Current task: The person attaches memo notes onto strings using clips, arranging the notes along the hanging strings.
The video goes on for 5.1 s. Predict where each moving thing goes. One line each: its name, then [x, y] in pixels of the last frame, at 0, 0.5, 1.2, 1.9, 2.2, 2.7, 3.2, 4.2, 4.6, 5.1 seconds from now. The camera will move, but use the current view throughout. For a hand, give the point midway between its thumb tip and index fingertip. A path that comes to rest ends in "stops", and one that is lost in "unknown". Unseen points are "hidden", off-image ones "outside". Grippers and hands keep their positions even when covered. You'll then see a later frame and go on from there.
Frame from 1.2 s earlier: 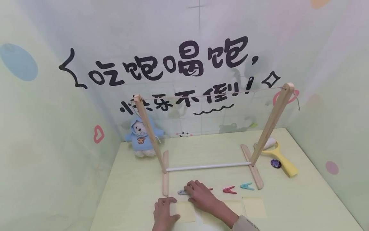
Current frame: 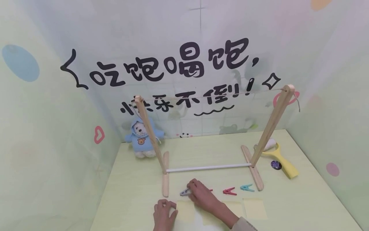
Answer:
gray clothespin: [185, 192] [189, 188] [197, 155] [197, 100] [194, 92] [186, 92] [181, 95] [175, 99] stops
yellow memo note: [186, 211] [186, 211] [179, 176] [177, 126] [178, 118] [177, 112] stops
left hand: [178, 212] [178, 212] [171, 178] [167, 125] [168, 116] [167, 110] [167, 109] [166, 110] [167, 112] [171, 117]
right hand: [189, 192] [189, 188] [198, 155] [199, 98] [196, 88] [186, 88] [181, 91] [174, 97] [194, 99] [218, 132]

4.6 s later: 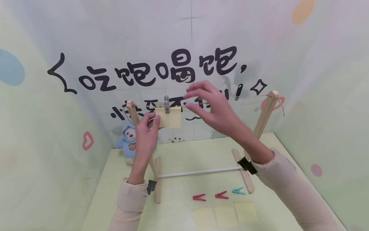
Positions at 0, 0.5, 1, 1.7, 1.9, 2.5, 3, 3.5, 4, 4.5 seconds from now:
red clothespin: [198, 198] [198, 198] [198, 198] [198, 198] [198, 198] [198, 198] [198, 197] [198, 196] [199, 193] [203, 188]
yellow memo note: [204, 218] [204, 218] [204, 218] [204, 218] [204, 218] [204, 218] [204, 216] [203, 215] [201, 213] [200, 209]
left hand: [160, 116] [163, 121] [177, 153] [196, 208] [196, 209] [198, 216] [197, 218] [196, 216] [194, 212] [193, 209]
right hand: [186, 103] [209, 136] [219, 149] [214, 169] [212, 172] [200, 194] [201, 201] [203, 200] [202, 194] [204, 190]

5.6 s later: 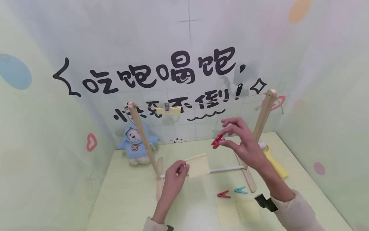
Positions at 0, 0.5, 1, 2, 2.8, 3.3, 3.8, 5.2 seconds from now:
red clothespin: [217, 141] [213, 116] [206, 96] [196, 103] stops
yellow memo note: [198, 166] [194, 134] [195, 119] [196, 117] stops
left hand: [190, 168] [186, 134] [187, 118] [188, 114] [187, 118] [193, 143] [221, 205] [222, 215]
right hand: [220, 141] [216, 113] [207, 92] [196, 100] [237, 114] [257, 158] [248, 178] [230, 194]

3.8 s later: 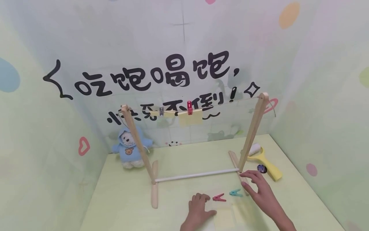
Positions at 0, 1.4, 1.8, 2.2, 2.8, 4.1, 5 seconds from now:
red clothespin: [219, 198] [219, 198] [219, 198] [219, 198] [218, 197] [229, 167] [223, 108]
yellow memo note: [224, 218] [224, 218] [222, 214] [220, 213] [219, 215] [214, 180] [217, 124]
left hand: [216, 208] [217, 218] [215, 217] [214, 215] [213, 216] [207, 183] [209, 126]
right hand: [242, 181] [225, 197] [226, 199] [226, 197] [225, 201] [230, 170] [227, 106]

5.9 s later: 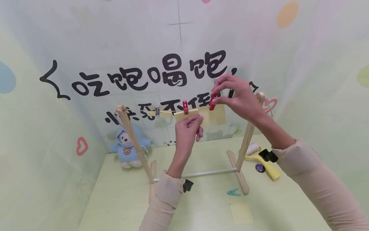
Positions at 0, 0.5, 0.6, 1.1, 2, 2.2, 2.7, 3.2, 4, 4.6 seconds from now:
teal clothespin: [234, 192] [234, 192] [234, 192] [234, 192] [234, 192] [234, 192] [233, 192] [233, 193] [241, 188] [245, 173]
right hand: [212, 98] [210, 102] [210, 100] [242, 111] [241, 177] [241, 184] [239, 194] [238, 195] [243, 187] [246, 173]

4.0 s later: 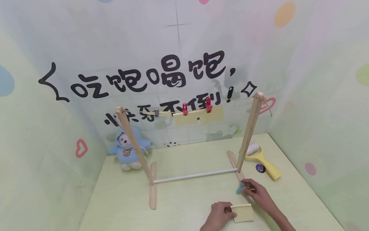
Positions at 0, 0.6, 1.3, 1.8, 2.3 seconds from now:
teal clothespin: [241, 188] [245, 173] [254, 108] [244, 94] [241, 98]
yellow memo note: [242, 213] [241, 206] [243, 133] [239, 116] [240, 114]
left hand: [239, 215] [235, 207] [231, 132] [231, 117] [232, 115]
right hand: [243, 187] [246, 173] [253, 105] [244, 89] [240, 93]

